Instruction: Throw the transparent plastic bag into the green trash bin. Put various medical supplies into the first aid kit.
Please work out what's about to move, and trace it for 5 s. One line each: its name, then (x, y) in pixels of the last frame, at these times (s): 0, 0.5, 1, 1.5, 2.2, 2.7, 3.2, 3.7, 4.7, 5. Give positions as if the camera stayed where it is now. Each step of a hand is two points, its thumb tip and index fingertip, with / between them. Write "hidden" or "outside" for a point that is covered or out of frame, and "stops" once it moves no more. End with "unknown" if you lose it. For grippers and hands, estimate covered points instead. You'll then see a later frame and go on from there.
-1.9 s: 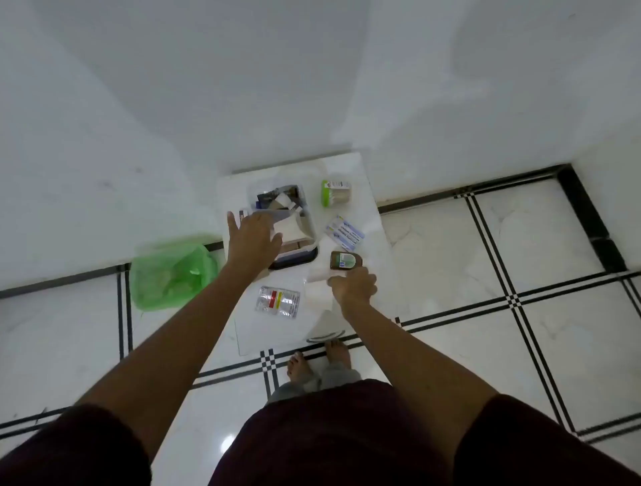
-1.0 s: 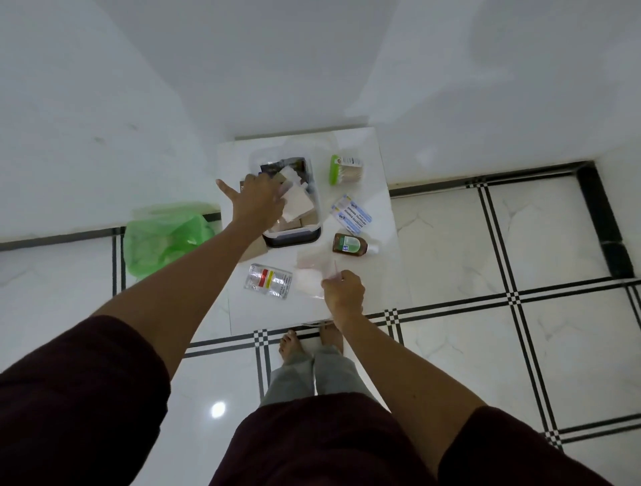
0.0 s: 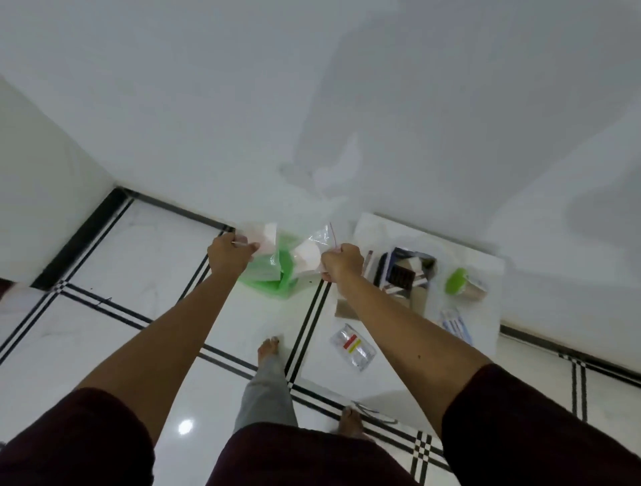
transparent plastic bag: (260, 248) (246, 241) (252, 247) hidden hidden hidden hidden hidden hidden hidden
transparent plastic bag: (311, 255) (270, 247) (268, 253) hidden hidden hidden hidden hidden hidden hidden
cotton swab jar with green lid: (466, 285) (466, 285) (466, 285) (466, 285) (466, 285) (466, 285) (466, 285) (459, 278) (424, 244) (417, 247)
long white ointment carton: (369, 264) (369, 264) (369, 264) (369, 264) (369, 264) (369, 264) (369, 264) (367, 266) (427, 269) (430, 273)
left hand: (258, 245)/(248, 245) (244, 241)/(237, 242) (244, 252)/(240, 251) (284, 246)/(285, 242) (396, 295)/(398, 284) (413, 279)/(420, 269) (365, 286)/(373, 251) (362, 291)/(373, 245) (438, 293)/(394, 258) (429, 290)/(392, 258)
right hand: (327, 260)/(327, 256) (279, 251)/(282, 250) (272, 261)/(274, 261) (300, 250)/(300, 246) (424, 297)/(424, 290) (451, 297)/(452, 286) (464, 298)/(465, 274) (460, 298)/(464, 267) (412, 259)/(426, 234) (415, 262)/(427, 235)

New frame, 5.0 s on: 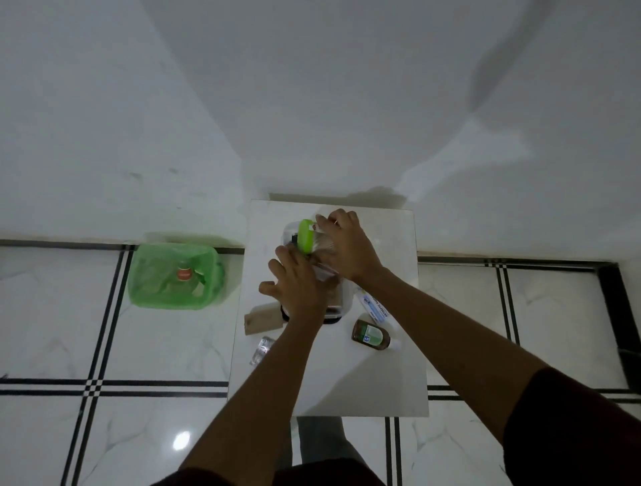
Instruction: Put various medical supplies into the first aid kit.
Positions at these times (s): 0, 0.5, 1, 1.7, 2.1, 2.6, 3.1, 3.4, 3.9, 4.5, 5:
cotton swab jar with green lid: (312, 236) (313, 245) (315, 247) (321, 248) stops
long white ointment carton: (324, 273) (324, 276) (315, 270) (323, 290) stops
beige bandage roll: (263, 320) (263, 320) (263, 320) (263, 320) (267, 322) (255, 293) (299, 266) (315, 267) (322, 283) stops
small brown antiseptic bottle: (372, 336) (372, 336) (372, 336) (372, 336) (364, 332) (358, 315) (308, 294) (312, 294) stops
silver blister pack with red and yellow stripe: (263, 352) (263, 352) (263, 352) (263, 352) (263, 352) (263, 352) (263, 352) (263, 352) (263, 352) (281, 361) (272, 359)
left hand: (338, 279)/(291, 256) (317, 279)/(299, 252) (299, 286)/(292, 264) (259, 330)/(251, 303) (263, 337)/(261, 310) (261, 309)/(246, 285) (294, 282)/(292, 255) (309, 283)/(307, 260) (313, 289)/(305, 260) (277, 382)/(274, 344) (271, 363)/(261, 358)
right hand: (315, 254)/(321, 218) (319, 251)/(329, 243) (324, 260)/(328, 242) (362, 320)/(367, 297) (365, 345)/(366, 322) (349, 333)/(351, 300) (316, 308)/(307, 299) (323, 304)/(319, 307) (348, 310)/(344, 303) (363, 309)/(388, 297) (367, 303)/(375, 306)

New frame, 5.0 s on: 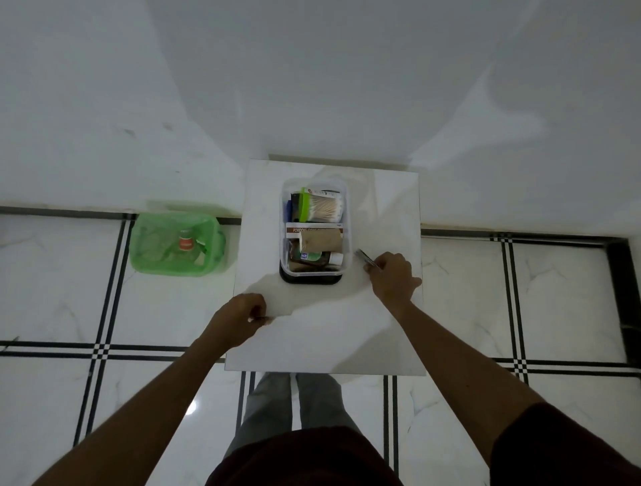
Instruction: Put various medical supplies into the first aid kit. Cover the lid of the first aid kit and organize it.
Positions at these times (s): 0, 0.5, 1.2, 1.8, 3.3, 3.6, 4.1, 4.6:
silver blister pack with red and yellow stripe: (270, 318) (240, 246) (293, 203) (298, 207) hidden hidden hidden hidden
white and blue medicine strip: (367, 260) (347, 241) (310, 260) (317, 260) hidden hidden hidden hidden
black first aid lid with green cross label: (311, 279) (311, 279) (311, 279) (311, 279) (329, 217) (308, 229) (311, 236) (303, 239)
clear plastic first aid box: (316, 227) (316, 227) (316, 227) (316, 227) (292, 241) hidden hidden hidden
left hand: (269, 321)/(259, 316) (232, 245)/(243, 250) (299, 205)/(283, 209) (286, 225)/(276, 212) (280, 239)/(271, 214) (278, 217)/(274, 217) (274, 222)/(280, 223) (268, 229)/(269, 237)
right hand: (367, 265)/(375, 268) (357, 243)/(357, 241) (317, 259)/(317, 263) (345, 245)/(348, 241) (304, 242)/(307, 229) (268, 252)/(277, 230) (339, 226)/(348, 229) (336, 227)/(341, 230)

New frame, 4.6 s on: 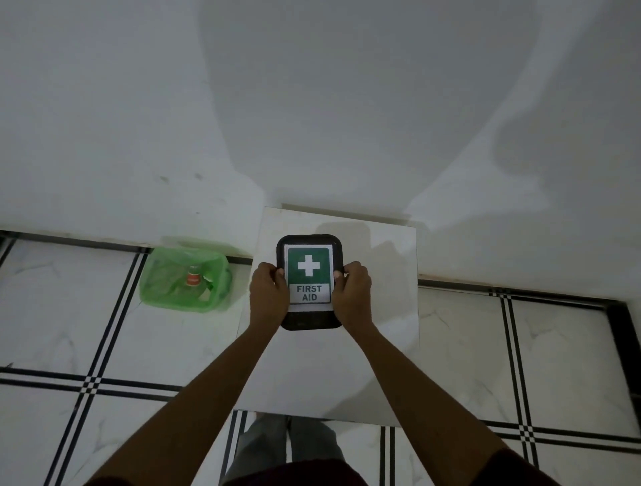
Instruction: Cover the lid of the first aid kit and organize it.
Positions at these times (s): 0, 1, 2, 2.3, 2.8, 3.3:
left hand: (278, 270)/(279, 278) (293, 271)/(281, 245) (304, 265)/(293, 240) (305, 260)/(290, 238) (305, 259)/(290, 233) (302, 276)/(290, 249)
right hand: (340, 272)/(344, 276) (323, 270)/(342, 251) (310, 263)/(324, 236) (310, 261)/(322, 238) (316, 260)/(326, 236) (332, 275)/(345, 254)

